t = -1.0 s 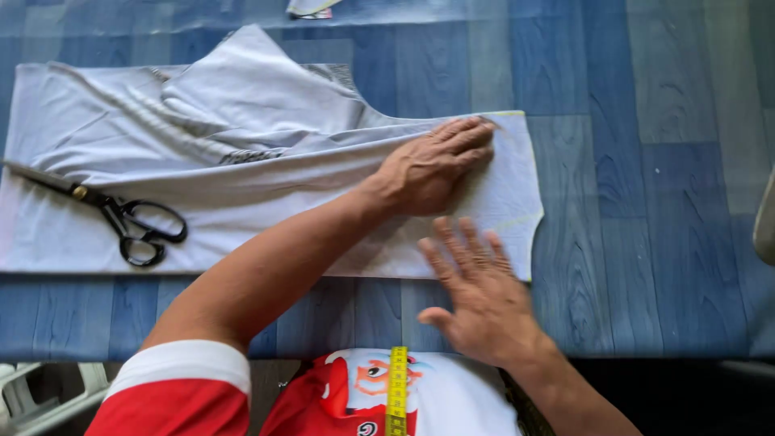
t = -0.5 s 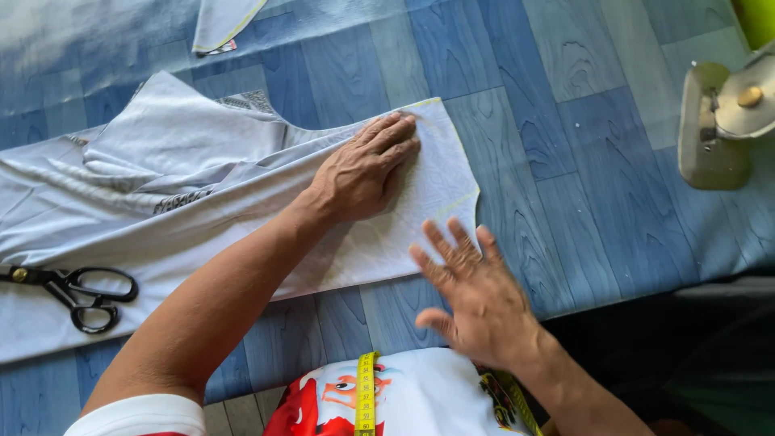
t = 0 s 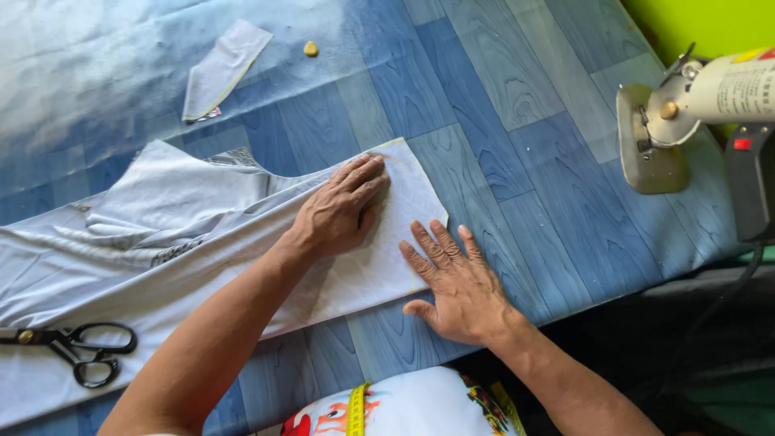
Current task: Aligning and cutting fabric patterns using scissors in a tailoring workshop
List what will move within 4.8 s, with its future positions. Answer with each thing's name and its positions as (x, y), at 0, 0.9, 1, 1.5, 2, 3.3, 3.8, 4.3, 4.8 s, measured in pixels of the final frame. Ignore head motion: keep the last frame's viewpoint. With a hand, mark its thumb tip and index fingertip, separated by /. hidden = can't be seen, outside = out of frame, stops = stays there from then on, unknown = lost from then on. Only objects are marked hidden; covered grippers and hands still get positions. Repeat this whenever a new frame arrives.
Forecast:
black tailor's scissors: (54, 340) (54, 340) (48, 335) (69, 325) (44, 336) (455, 418) (456, 414) (458, 410) (459, 406)
left hand: (378, 209)/(388, 178) (20, 363)/(35, 327) (27, 357)/(41, 323) (31, 333)/(53, 321) (4, 346)/(23, 338) (372, 247)/(390, 229) (363, 247)/(378, 216) (360, 242)/(378, 209) (361, 243)/(378, 210)
right hand: (402, 317)/(400, 245) (371, 348)/(376, 289) (373, 333)/(377, 282) (342, 379)/(346, 350) (357, 411)/(353, 390) outside unknown

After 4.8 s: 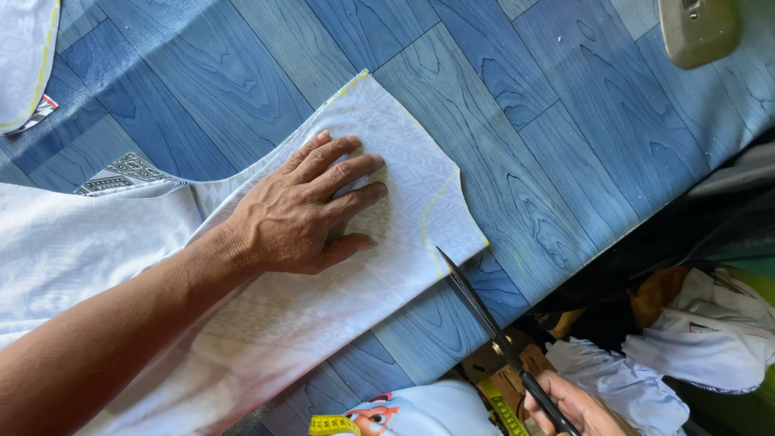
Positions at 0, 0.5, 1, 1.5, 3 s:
black tailor's scissors: (507, 349) (499, 345) (490, 339) (488, 346) (479, 340)
left hand: (372, 242)/(381, 190) (369, 237)/(380, 187) (370, 236)/(380, 186) (376, 233)/(385, 177) (384, 246)/(409, 144)
right hand: (538, 396)/(525, 408) (525, 388)/(514, 396) (509, 417)/(513, 394) (499, 414)/(511, 403) (485, 405)/(496, 396)

